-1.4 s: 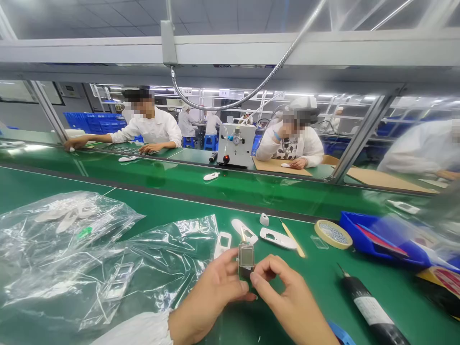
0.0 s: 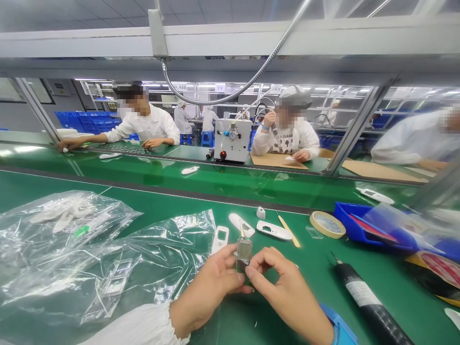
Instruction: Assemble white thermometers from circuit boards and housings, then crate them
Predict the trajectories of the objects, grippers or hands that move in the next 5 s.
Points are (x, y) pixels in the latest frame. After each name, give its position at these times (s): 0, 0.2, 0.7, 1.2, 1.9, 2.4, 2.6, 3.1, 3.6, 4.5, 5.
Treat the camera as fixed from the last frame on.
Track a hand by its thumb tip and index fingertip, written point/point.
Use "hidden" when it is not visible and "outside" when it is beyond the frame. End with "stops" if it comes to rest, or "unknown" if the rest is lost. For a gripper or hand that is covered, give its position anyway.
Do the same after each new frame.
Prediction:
green circuit board with LCD and probe: (244, 256) (244, 256) (244, 255) (242, 252) (243, 253) (243, 253) (244, 254) (243, 254) (238, 254) (224, 247) (228, 253)
clear plastic display frame: (314, 232) (314, 232) (314, 232) (314, 232) (314, 232) (314, 232) (314, 232) (314, 232) (314, 232) (264, 272) (258, 275)
left hand: (251, 277)/(252, 242) (250, 275)/(252, 242) (246, 259)/(250, 242) (243, 256)/(243, 239) (241, 253)/(243, 236) (243, 256)/(251, 244) (243, 256)/(254, 250) (245, 259)/(253, 253) (240, 255)/(242, 251) (239, 252)/(237, 239) (246, 259)/(243, 251)
right hand: (249, 265)/(252, 278) (250, 264)/(253, 276) (251, 262)/(254, 276) (251, 259)/(253, 270) (247, 254)/(237, 252) (245, 257)/(242, 267) (245, 257)/(245, 270) (243, 257)/(244, 278) (313, 217)/(313, 215) (275, 268)/(255, 256) (268, 268)/(249, 259)

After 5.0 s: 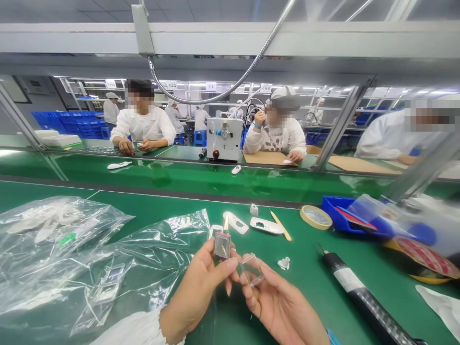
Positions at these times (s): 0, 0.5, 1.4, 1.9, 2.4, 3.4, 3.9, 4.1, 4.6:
green circuit board with LCD and probe: (222, 251) (222, 251) (227, 253) (236, 263) (240, 265) (245, 261) (244, 259) (246, 261) (251, 269)
clear plastic display frame: (252, 270) (248, 271) (273, 245) (314, 241) stops
left hand: (239, 255)/(237, 248) (238, 253)/(236, 246) (240, 255)/(238, 247) (246, 271)/(250, 255) (240, 267)/(256, 258) (245, 261)/(256, 253) (249, 267)/(252, 255) (249, 269)/(250, 256) (246, 264)/(257, 264)
right hand: (261, 262)/(243, 256) (257, 263)/(242, 257) (277, 246)/(277, 235) (266, 242)/(260, 236) (251, 258)/(242, 243) (245, 267)/(237, 250) (252, 260)/(243, 245) (267, 249)/(253, 243) (264, 250)/(258, 257)

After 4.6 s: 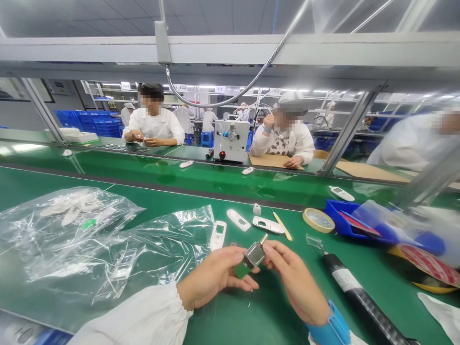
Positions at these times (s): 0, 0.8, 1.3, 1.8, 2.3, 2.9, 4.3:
green circuit board with LCD and probe: (251, 259) (264, 249) (279, 248) (288, 258) (249, 307) (240, 312) (245, 315)
white thermometer front housing with window: (218, 235) (218, 235) (220, 234) (228, 233) (229, 302) (230, 307) (232, 312)
left hand: (246, 253)/(256, 255) (237, 248)/(238, 236) (225, 242)/(217, 232) (223, 238)/(228, 232) (238, 330)/(239, 291) (237, 344)/(238, 292) (236, 326)/(241, 297)
right hand: (264, 243)/(258, 249) (277, 243)/(274, 242) (297, 243)/(290, 239) (307, 251)/(295, 248) (265, 292)/(260, 289) (253, 293)/(249, 289) (259, 299)/(256, 293)

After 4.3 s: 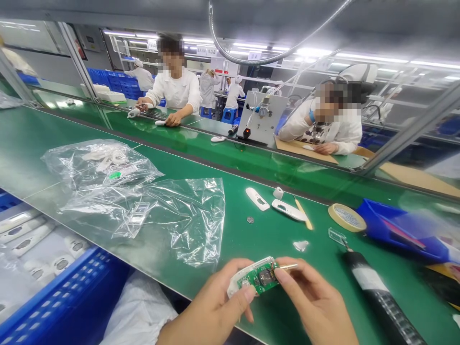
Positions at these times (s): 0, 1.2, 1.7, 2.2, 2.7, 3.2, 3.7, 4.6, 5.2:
green circuit board with LCD and probe: (260, 279) (257, 284) (258, 290) (256, 287) (251, 288) (249, 282) (246, 271) (246, 273) (187, 236)
white thermometer front housing with window: (250, 273) (250, 278) (250, 283) (247, 280) (243, 283) (242, 276) (242, 283) (240, 286) (187, 245)
left hand: (253, 285)/(257, 263) (254, 296)/(258, 273) (248, 301)/(252, 273) (247, 301)/(255, 275) (245, 299)/(251, 272) (237, 285)/(248, 271) (234, 259)/(246, 274) (239, 283)/(255, 297) (183, 234)/(183, 258)
right hand: (278, 269)/(274, 264) (277, 279)/(275, 272) unknown

